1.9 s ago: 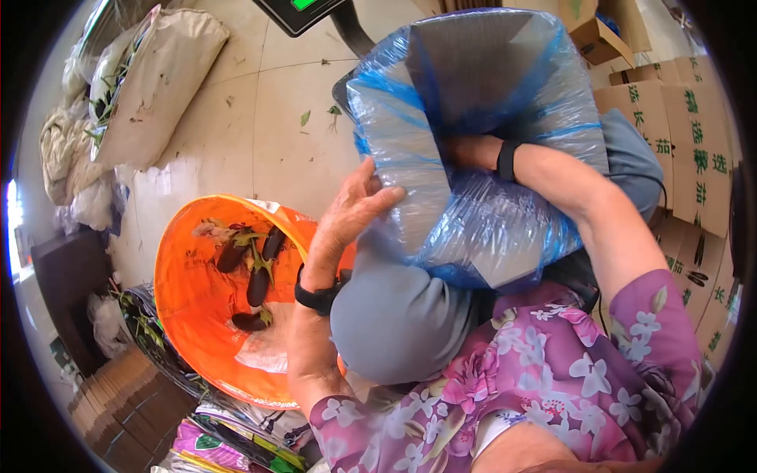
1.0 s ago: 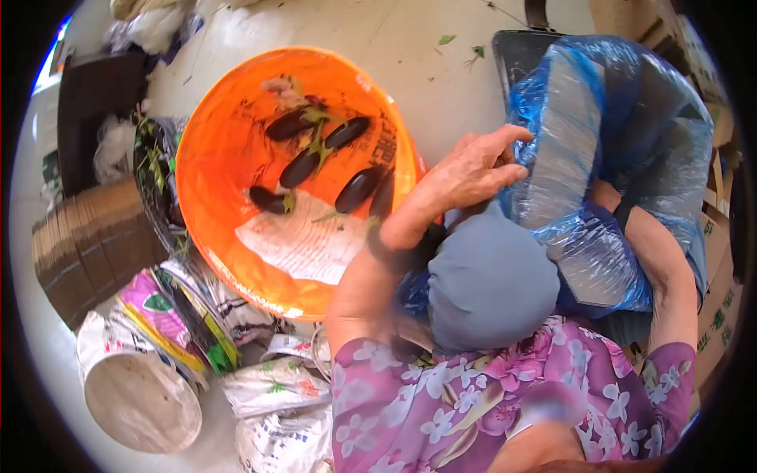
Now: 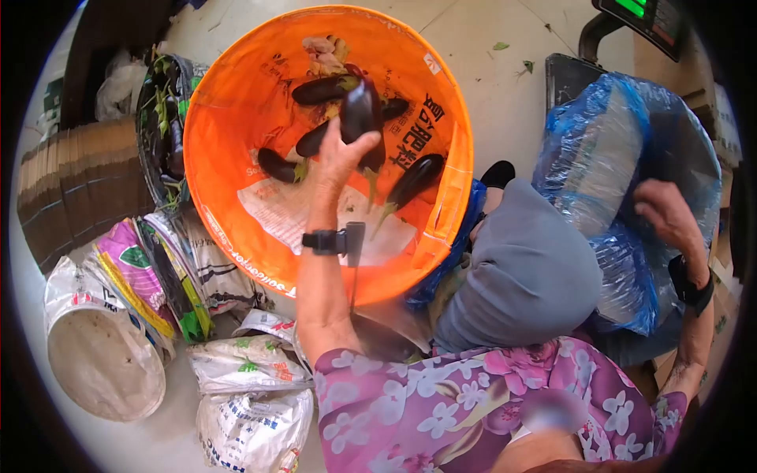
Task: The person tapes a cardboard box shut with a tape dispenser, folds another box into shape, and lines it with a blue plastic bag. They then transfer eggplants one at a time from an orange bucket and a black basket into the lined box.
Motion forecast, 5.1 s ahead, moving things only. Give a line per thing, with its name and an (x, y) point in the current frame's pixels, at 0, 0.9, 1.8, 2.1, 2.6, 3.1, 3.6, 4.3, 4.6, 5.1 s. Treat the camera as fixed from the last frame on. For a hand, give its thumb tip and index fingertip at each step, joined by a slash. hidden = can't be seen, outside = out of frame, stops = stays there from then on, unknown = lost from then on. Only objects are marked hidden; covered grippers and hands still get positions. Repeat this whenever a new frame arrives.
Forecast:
dark purple eggplant: (362, 122) (636, 170) hidden hidden hidden hidden hidden hidden hidden hidden
dark purple eggplant: (414, 181) hidden (698, 122) hidden hidden hidden hidden hidden hidden hidden
dark purple eggplant: (312, 141) (312, 141) (312, 141) (312, 141) (312, 141) (312, 141) (308, 140) (368, 181) (442, 158) (462, 168)
long-stemmed purple eggplant: (321, 91) (321, 91) (321, 91) (321, 91) (321, 91) (320, 89) (339, 95) stops
left hand: (376, 136)/(356, 116) (419, 174)/(414, 159) (625, 64)/(607, 66) (724, 177)/(717, 138) (398, 146)/(397, 144) (370, 98)/(374, 82) (348, 128)/(322, 102) (367, 139)/(396, 143) (487, 136)/(473, 81) (519, 134)/(506, 97)
right hand: (647, 209)/(640, 199) (630, 145)/(632, 155) (711, 178)/(689, 157) unknown

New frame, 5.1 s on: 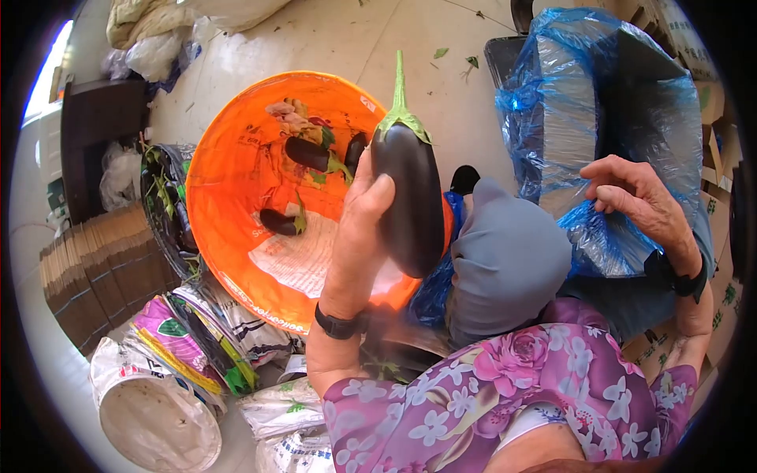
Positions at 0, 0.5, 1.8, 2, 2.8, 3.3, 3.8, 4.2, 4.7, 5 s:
dark purple eggplant: (407, 195) (386, 184) hidden hidden hidden hidden hidden hidden hidden hidden
curved purple eggplant: (279, 221) (279, 221) (279, 221) (273, 222) (357, 146) (584, 180) (561, 162) (547, 147) (299, 321) (373, 378)
left hand: (388, 180)/(398, 137) (322, 145)/(397, 116) (299, 229)/(286, 227) (311, 222)/(295, 211) (254, 142)/(283, 137) (512, 72)/(529, 97) (481, 84)/(501, 103) (430, 70)/(476, 83) (254, 300)/(250, 240) (370, 376)/(367, 358)
right hand: (600, 190)/(587, 177) (593, 193)/(580, 183) (597, 183)/(599, 170) (604, 181)/(603, 169) (623, 139)/(609, 100) (668, 173)/(620, 171) (642, 198)/(610, 157) (607, 180)/(608, 135) (558, 169)/(539, 148) (538, 131)/(527, 115)

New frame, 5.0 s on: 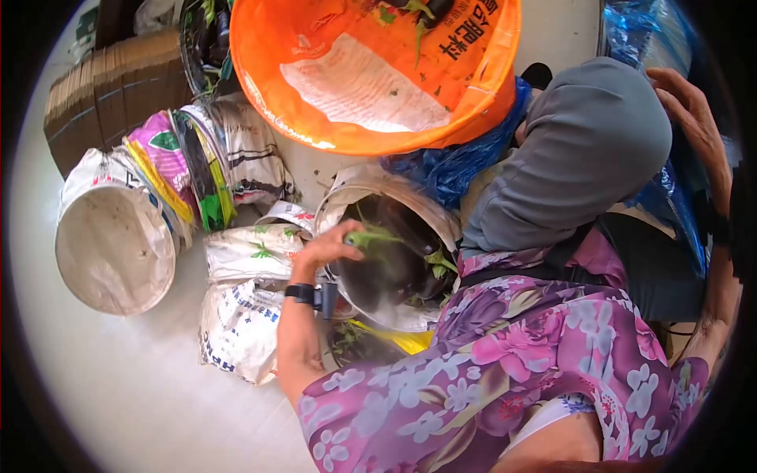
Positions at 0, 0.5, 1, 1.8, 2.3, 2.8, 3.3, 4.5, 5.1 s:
orange bucket: (376, 59) (376, 59) (376, 59) (376, 59) (376, 59) (376, 59) (376, 59) outside outside
curved purple eggplant: (361, 263) (385, 254) hidden hidden hidden hidden hidden hidden hidden
long-stemmed purple eggplant: (397, 7) (397, 7) (397, 7) outside hidden hidden (697, 135) hidden hidden
small purple eggplant: (438, 9) (438, 9) (438, 9) (438, 9) (438, 9) (442, 10) outside (306, 263) hidden
left hand: (360, 258)/(365, 236) (353, 203)/(351, 204) (427, 21)/(402, 3) outside outside (440, 34)/(438, 38) (411, 29)/(428, 24) (381, 67)/(381, 46) outside
right hand: (656, 92)/(647, 77) (677, 94)/(668, 81) (687, 125)/(680, 107) (688, 95)/(674, 73) unknown

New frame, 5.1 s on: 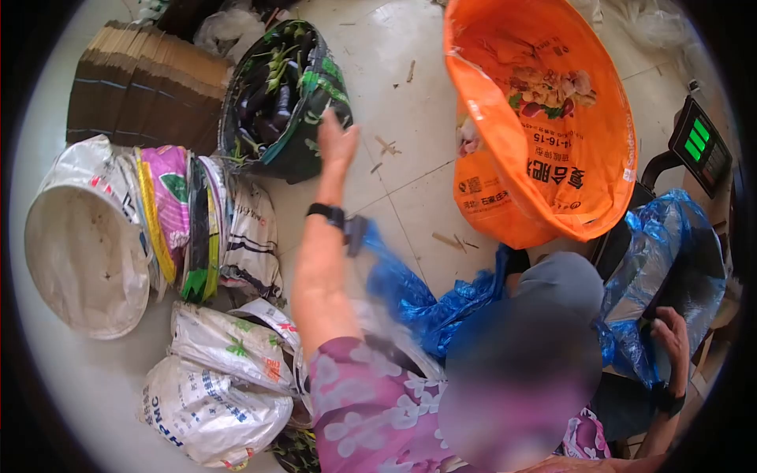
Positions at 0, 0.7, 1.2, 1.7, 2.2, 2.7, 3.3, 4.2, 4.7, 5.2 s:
orange bucket: (539, 118) (539, 118) (539, 118) (539, 118) (565, 107) (532, 75) (208, 47) (261, 54) stops
black basket of eggplants: (284, 101) (298, 98) (314, 113) (384, 189) (378, 190) (378, 190) (378, 190) (395, 191) (409, 166) (405, 152)
left hand: (357, 125)/(330, 109) (305, 141)/(293, 131) (347, 162)/(337, 160) (478, 290)/(466, 271) (578, 160)/(571, 148) (545, 57)/(537, 25) (197, 93)/(208, 80) (487, 258)/(474, 266) (525, 126)/(507, 121) (634, 309)/(643, 296)
right hand: (657, 321)/(657, 313) (618, 309)/(616, 306) (636, 305)/(635, 292) (639, 304)/(637, 288) (640, 319)/(636, 304) (627, 318)/(626, 303) (622, 314)/(621, 299) (618, 330)/(617, 312) (650, 355)/(651, 344) (650, 302)/(654, 295)

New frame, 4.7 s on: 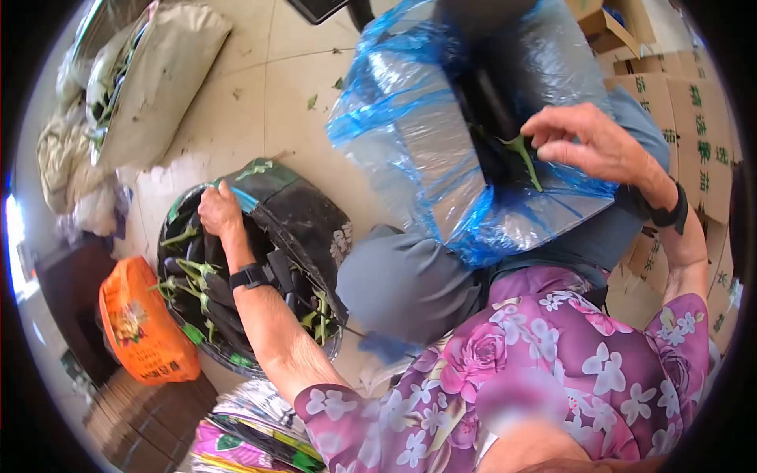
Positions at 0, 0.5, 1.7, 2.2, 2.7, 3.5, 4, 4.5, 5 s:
black basket of eggplants: (254, 266) (236, 272) stops
long-stemmed purple eggplant: (493, 104) (482, 93) (495, 42) (224, 238) (169, 237) (174, 231) stops
dark purple eggplant: (219, 297) (219, 297) (219, 297) (219, 297) (219, 297) (208, 291) (229, 328) (451, 149) (444, 125)
left hand: (224, 179)/(218, 194) (391, 242)/(382, 212) (529, 195)/(428, 109) (225, 341)/(217, 320) (165, 296)/(164, 285) (228, 284)/(210, 298) (219, 361)/(228, 307) (281, 262)/(275, 206) (256, 261)/(255, 244)
right hand: (547, 152)/(534, 135) (479, 93)/(476, 78) (514, 44)/(453, 48) (469, 119)/(461, 101) (477, 145)/(465, 127) (469, 150)/(459, 132) (450, 94)/(437, 75) (393, 111)/(402, 126) (445, 124)/(454, 87)

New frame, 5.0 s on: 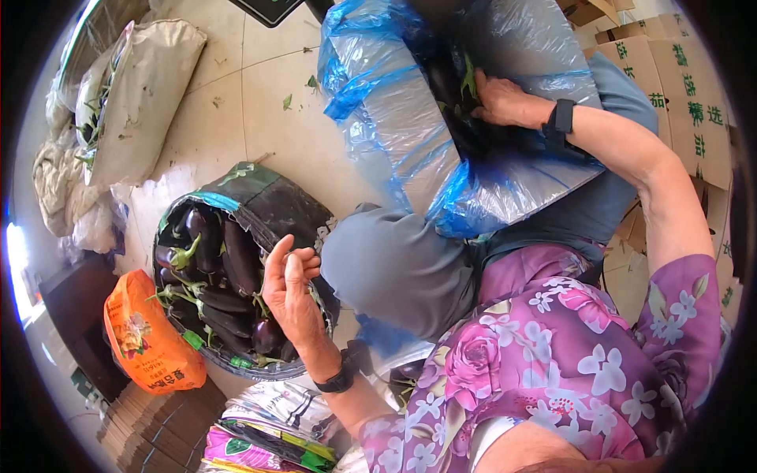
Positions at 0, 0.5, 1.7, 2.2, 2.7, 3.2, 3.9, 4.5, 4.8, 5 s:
dark purple eggplant: (227, 324) (227, 324) (214, 339) (203, 342) (214, 339) stops
dark purple eggplant: (302, 284) (302, 284) (302, 284) (302, 284) (290, 289) (246, 362) (254, 380) stops
dark purple eggplant: hidden (267, 249) (267, 249) (267, 249) (267, 249) (267, 249) (265, 264) (263, 296) stops
left hand: (293, 256)/(289, 238) (270, 307)/(269, 295) (223, 348)/(221, 345) (211, 354)/(209, 348) (289, 316)/(260, 309) (252, 376)/(248, 368) (272, 291)/(271, 298) (285, 342)/(294, 340) (234, 323)/(229, 319) (245, 283)/(216, 283)
right hand: (477, 117)/(483, 83) (464, 129)/(463, 113) (459, 130)/(457, 118) (459, 137)/(456, 128) (461, 149)/(456, 138) (462, 151)/(451, 141) (471, 156)/(462, 135) (460, 153)/(448, 135) (459, 156)/(449, 139) (462, 161)/(450, 144)

